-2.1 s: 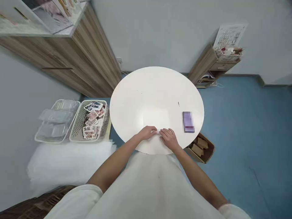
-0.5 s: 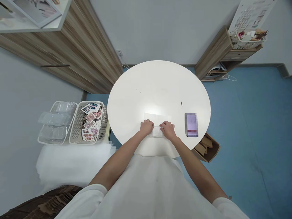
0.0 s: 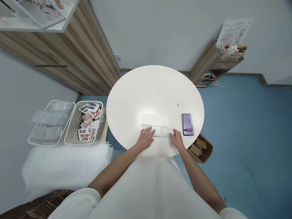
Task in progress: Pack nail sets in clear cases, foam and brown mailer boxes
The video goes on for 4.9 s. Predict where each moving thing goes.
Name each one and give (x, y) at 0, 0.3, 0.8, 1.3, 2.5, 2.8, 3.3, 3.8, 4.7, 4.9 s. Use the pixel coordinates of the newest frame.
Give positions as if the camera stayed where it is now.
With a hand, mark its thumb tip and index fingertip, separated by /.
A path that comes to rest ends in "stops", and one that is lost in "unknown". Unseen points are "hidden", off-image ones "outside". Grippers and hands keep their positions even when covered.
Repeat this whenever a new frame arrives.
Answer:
white foam wrap around nail case: (156, 126) (156, 126) (154, 127) (152, 125) (144, 128) (148, 127) (148, 128) (148, 127) (148, 134) (149, 133)
left hand: (153, 139)/(155, 131) (153, 142)/(155, 131) (155, 144)/(157, 134) (157, 144)/(158, 132) (141, 136)/(139, 134) (148, 138)/(149, 137) (147, 138)/(147, 135) (149, 139)/(150, 131) (147, 141)/(148, 139) (147, 137)/(146, 133)
right hand: (171, 134)/(174, 129) (166, 134)/(171, 129) (164, 131)/(164, 130) unknown

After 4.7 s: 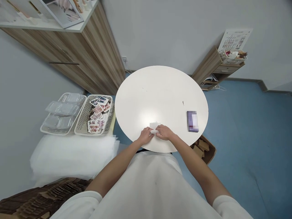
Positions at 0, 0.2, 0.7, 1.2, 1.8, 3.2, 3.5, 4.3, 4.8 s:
white foam wrap around nail case: (154, 128) (154, 128) (156, 127) (155, 127) (133, 117) (124, 110) stops
left hand: (153, 135)/(154, 133) (153, 131)/(152, 128) (152, 131)/(151, 126) (151, 132)/(149, 128) (130, 124)/(128, 120) (123, 119)/(118, 113) (126, 121)/(119, 115) (127, 153)/(124, 147) outside
right hand: (156, 134)/(156, 134) (157, 126)/(156, 125) (159, 136)/(159, 129) (161, 131)/(160, 128) (134, 123)/(136, 118) (126, 119)/(130, 112) (131, 122)/(135, 115) (130, 141)/(129, 139) (61, 210)/(55, 196)

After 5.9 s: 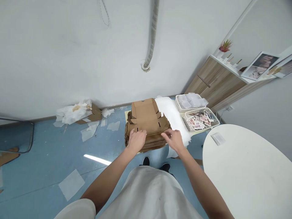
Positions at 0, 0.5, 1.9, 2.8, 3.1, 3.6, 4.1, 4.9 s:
brown cardboard mailer box: (147, 117) (148, 118) (245, 192) (233, 183) (232, 181) stops
left hand: (146, 134)/(144, 137) (148, 137)/(149, 138) (227, 176)/(227, 178) (221, 163)/(220, 161) (223, 165)/(225, 160) (218, 177)/(224, 177) (223, 178)/(233, 176) (219, 185)/(237, 179)
right hand: (162, 133)/(164, 134) (170, 124)/(169, 125) outside outside outside (268, 201)/(258, 197) (260, 199)/(257, 202) (241, 201)/(260, 201)

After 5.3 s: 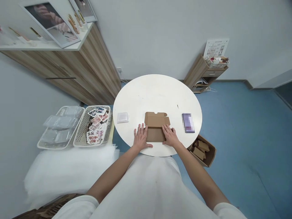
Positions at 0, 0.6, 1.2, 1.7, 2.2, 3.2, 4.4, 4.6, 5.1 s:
brown cardboard mailer box: (156, 127) (154, 128) (153, 128) (152, 129) (153, 128) (156, 129) (160, 128) (161, 128) (162, 122)
left hand: (151, 145)/(146, 127) (140, 139)/(139, 134) (145, 137)/(142, 135) (141, 139)/(141, 137) (149, 145)/(143, 127) (150, 148)/(148, 127) (156, 144)/(150, 133) (156, 142)/(151, 132) (157, 136)/(153, 126)

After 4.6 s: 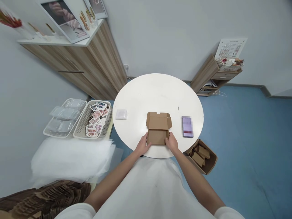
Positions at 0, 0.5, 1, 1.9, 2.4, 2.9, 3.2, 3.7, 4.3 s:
white foam wrap around nail case: (121, 114) (121, 114) (121, 114) (121, 114) (121, 114) (131, 118) (150, 123) (160, 128) (160, 128)
brown cardboard mailer box: (158, 129) (160, 123) (161, 121) stops
left hand: (151, 143)/(147, 133) (153, 137)/(150, 126) (153, 133)/(149, 125) (130, 129)/(128, 125) (118, 118)/(116, 114) (126, 122)/(127, 118) (145, 127)/(146, 122) (161, 134)/(158, 129) (159, 133)/(158, 127)
right hand: (168, 139)/(168, 135) (169, 132)/(170, 126) (169, 129)/(172, 124) (161, 127)/(161, 122) (123, 118)/(126, 114) (134, 122)/(136, 118) (154, 127)/(156, 124) (165, 133)/(164, 129) (176, 131)/(175, 128)

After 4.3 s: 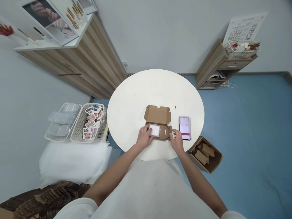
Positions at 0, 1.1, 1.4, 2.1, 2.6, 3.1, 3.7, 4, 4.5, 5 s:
brown cardboard mailer box: (158, 123) (158, 124) (156, 122) (155, 127) (154, 129) (151, 132) (151, 134) (153, 131) (153, 128) (154, 128)
left hand: (153, 136)/(153, 129) (142, 119)/(146, 121) (140, 115)/(147, 119) (141, 120)/(147, 122) (142, 124)/(145, 124) (143, 136)/(145, 129) (144, 143)/(142, 129) (145, 136)/(142, 126) (144, 130)/(142, 122) (142, 128)/(143, 124)
right hand: (171, 134)/(171, 130) (164, 134)/(165, 125) (162, 133)/(164, 125) (162, 132)/(161, 127) (171, 127)/(164, 127) (160, 137)/(161, 133) (158, 146)/(160, 136) (164, 137)/(165, 127) (165, 125)/(163, 123) (166, 125)/(163, 123)

